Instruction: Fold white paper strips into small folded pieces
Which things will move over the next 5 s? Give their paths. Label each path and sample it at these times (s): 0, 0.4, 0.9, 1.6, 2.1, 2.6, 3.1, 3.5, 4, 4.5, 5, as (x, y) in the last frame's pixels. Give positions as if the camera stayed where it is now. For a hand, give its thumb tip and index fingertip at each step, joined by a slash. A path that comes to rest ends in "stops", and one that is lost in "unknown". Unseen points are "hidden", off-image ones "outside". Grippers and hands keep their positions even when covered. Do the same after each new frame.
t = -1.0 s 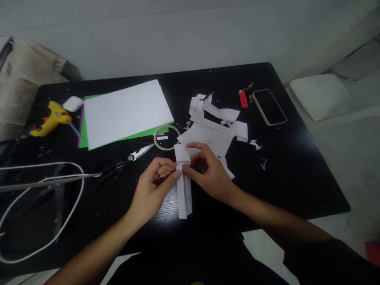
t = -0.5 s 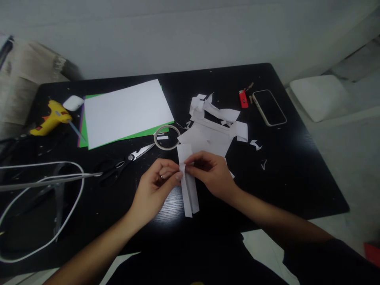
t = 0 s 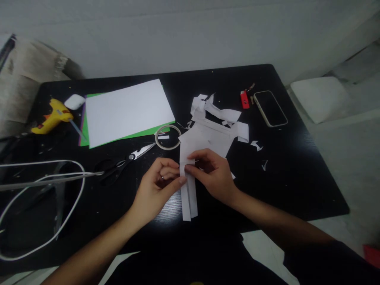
folded white paper strip: (188, 184) (188, 182) (179, 170) (176, 184) (177, 188) (177, 190) (178, 191) (176, 190) (182, 185) stops
left hand: (186, 177)/(178, 169) (187, 179)/(177, 169) (177, 174)/(179, 168) (178, 173)/(178, 173) (178, 173)/(178, 173) (179, 173)/(176, 175) (178, 173)/(177, 176) (179, 173)/(176, 176) (180, 170)/(176, 170) (182, 174)/(177, 175) (179, 173)/(180, 175)
right hand: (185, 167)/(188, 159) (184, 170)/(185, 154) (182, 171)/(181, 164) (182, 171)/(179, 171) (182, 171)/(181, 169) (183, 173)/(183, 168) (182, 173)/(183, 169) (182, 173)/(182, 168) (185, 167)/(183, 165) (182, 171)/(182, 167) (184, 170)/(182, 170)

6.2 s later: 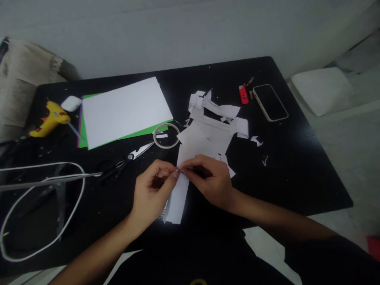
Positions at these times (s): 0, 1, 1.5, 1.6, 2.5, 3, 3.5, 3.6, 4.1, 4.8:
folded white paper strip: (179, 187) (182, 187) (178, 190) (178, 191) (180, 195) (177, 178) (177, 179) (178, 178) (181, 176) (179, 174)
left hand: (177, 171)/(177, 174) (175, 177)/(178, 168) (177, 178)/(179, 174) (176, 179)/(179, 172) (176, 179)/(183, 177) (179, 171)/(175, 171) (182, 171)/(176, 163) (180, 170)/(176, 162) (178, 170)/(176, 169) (176, 170)/(176, 168)
right hand: (182, 169)/(180, 169) (181, 169)/(180, 161) (182, 169)/(180, 164) (184, 169)/(180, 165) (188, 169)/(180, 167) (184, 168)/(180, 166) (182, 170)/(180, 151) (182, 172)/(180, 148) (183, 183)/(183, 169) (179, 181)/(185, 167)

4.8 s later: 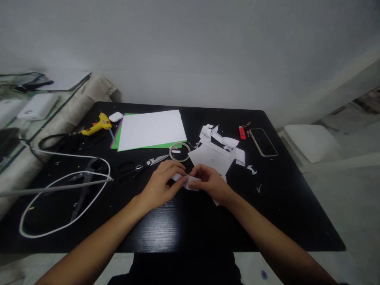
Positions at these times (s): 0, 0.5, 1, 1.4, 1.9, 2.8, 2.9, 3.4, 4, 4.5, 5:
folded white paper strip: (188, 181) (186, 169) (186, 175) (185, 181) (184, 183) (188, 186) (188, 186) (190, 182) (188, 184) (187, 187) (184, 192)
left hand: (186, 178)/(186, 176) (179, 173)/(182, 171) (183, 183)/(187, 177) (184, 182)/(185, 180) (189, 192)/(187, 184) (187, 194)/(185, 187) (189, 192)/(186, 186) (185, 185)/(187, 182) (182, 187)/(186, 182) (182, 189)/(186, 185) (180, 199)/(185, 191)
right hand: (187, 186)/(192, 177) (190, 182)/(193, 176) (191, 185)/(194, 181) (192, 181)/(195, 180) (192, 181)/(194, 179) (198, 179)/(202, 180) (197, 179)/(201, 181) (197, 180)/(199, 182) (196, 180)/(197, 184) (195, 183)/(196, 184) (197, 186)/(195, 187)

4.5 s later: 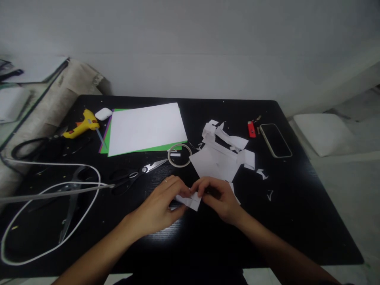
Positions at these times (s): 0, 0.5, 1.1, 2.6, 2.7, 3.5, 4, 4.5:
folded white paper strip: (189, 200) (186, 207) (191, 205) (185, 186) (185, 187) (182, 184) (179, 180) (181, 179)
left hand: (184, 201)/(189, 199) (181, 213)/(187, 205) (197, 215)/(189, 208) (187, 188)/(186, 193) (187, 189)/(187, 193) (185, 193)/(187, 196) (185, 194)/(192, 192) (183, 196)/(192, 196)
right hand: (199, 195)/(200, 199) (201, 198)/(199, 202) (202, 193)/(199, 200) (190, 195)/(190, 188) (190, 193)/(191, 189) (189, 200)/(193, 196) (189, 200)/(192, 184) (188, 202)/(198, 192)

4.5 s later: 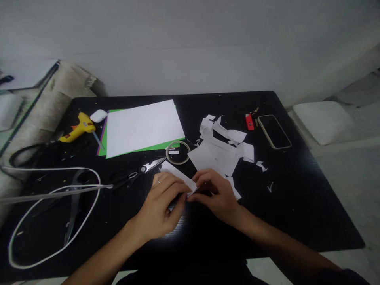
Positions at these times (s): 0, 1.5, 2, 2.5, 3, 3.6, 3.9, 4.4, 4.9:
folded white paper strip: (180, 177) (182, 174) (191, 174) (191, 174) (190, 173) (185, 173) (187, 176) (189, 181) (189, 196)
left hand: (182, 194)/(192, 192) (185, 186)/(185, 186) (185, 190)/(186, 190) (185, 190)/(186, 191) (185, 192)/(188, 193) (182, 190)/(186, 189) (181, 186)/(181, 185) (182, 188)/(188, 185) (186, 189)/(185, 187)
right hand: (187, 199)/(197, 188) (192, 190)/(195, 186) (188, 202)/(196, 195) (191, 200)/(195, 182) (192, 194)/(195, 179) (191, 195)/(193, 184) (190, 193)/(195, 186) (189, 199)/(195, 188) (196, 193)/(189, 186)

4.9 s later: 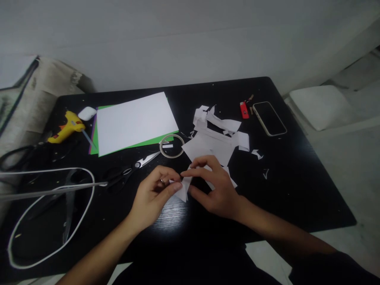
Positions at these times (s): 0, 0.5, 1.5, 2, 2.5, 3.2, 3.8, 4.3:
folded white paper strip: (183, 188) (187, 178) (187, 211) (168, 209) (193, 212) (195, 218) (192, 204) (195, 201)
left hand: (181, 182)/(179, 180) (183, 187)/(182, 179) (177, 181)/(182, 183) (181, 183)/(183, 185) (179, 182)/(180, 186) (180, 184)/(183, 185) (181, 186)/(184, 188) (183, 187)/(186, 186)
right hand: (191, 184)/(182, 178) (191, 177)/(186, 175) (184, 184)/(180, 170) (185, 183)/(180, 177) (184, 192)/(180, 177) (192, 190)/(179, 188) (191, 187)/(182, 182) (188, 187)/(183, 181)

